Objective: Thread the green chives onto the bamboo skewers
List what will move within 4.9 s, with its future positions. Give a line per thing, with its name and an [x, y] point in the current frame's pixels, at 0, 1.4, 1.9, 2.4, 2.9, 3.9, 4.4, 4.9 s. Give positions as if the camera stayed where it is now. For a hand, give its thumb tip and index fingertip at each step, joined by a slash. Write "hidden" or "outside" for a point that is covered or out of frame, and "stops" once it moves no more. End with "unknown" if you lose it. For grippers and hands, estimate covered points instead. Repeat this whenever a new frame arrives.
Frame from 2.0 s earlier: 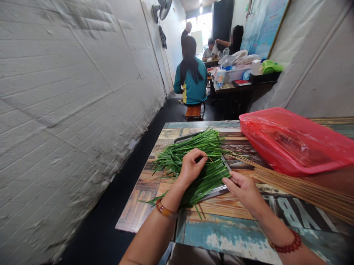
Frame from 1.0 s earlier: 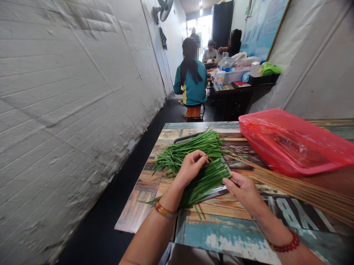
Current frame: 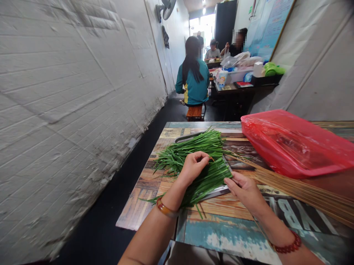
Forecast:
bunch of green chives: [204, 182] [204, 182] [205, 182] [205, 183] [204, 182] [205, 192] [204, 195] [201, 177]
bamboo skewer: [233, 188] [233, 187] [233, 187] [234, 187] [234, 187] [252, 220] [251, 223] [246, 189]
left hand: [210, 158]/[211, 161] [208, 158]/[210, 160] [209, 159]/[211, 162] [212, 162]/[214, 165] [216, 162]/[209, 173] [227, 176]/[216, 180] [226, 180]/[220, 185] [215, 172]/[208, 165]
right hand: [224, 179]/[220, 179] [223, 179]/[222, 183] [223, 178]/[223, 183] [224, 178]/[223, 182] [225, 178]/[224, 183] [227, 171]/[224, 165] [230, 172]/[228, 173] [246, 170]/[231, 166]

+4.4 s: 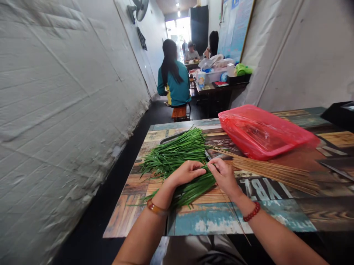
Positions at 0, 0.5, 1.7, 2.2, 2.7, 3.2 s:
bunch of green chives: [189, 189] [184, 173] [168, 162] [173, 168] [175, 160] [175, 163]
bamboo skewer: [230, 205] [224, 177] [239, 178] [215, 180] [205, 165] [204, 166]
left hand: [207, 172]/[203, 177] [196, 166]/[190, 162] [167, 179]/[164, 144] [156, 182]/[157, 178] [159, 163]/[156, 151] [177, 202]/[185, 192]
right hand: [210, 165]/[209, 166] [221, 160]/[212, 159] [227, 156]/[217, 151] [201, 173]/[198, 172] [198, 161]/[195, 159] [228, 181]/[224, 173]

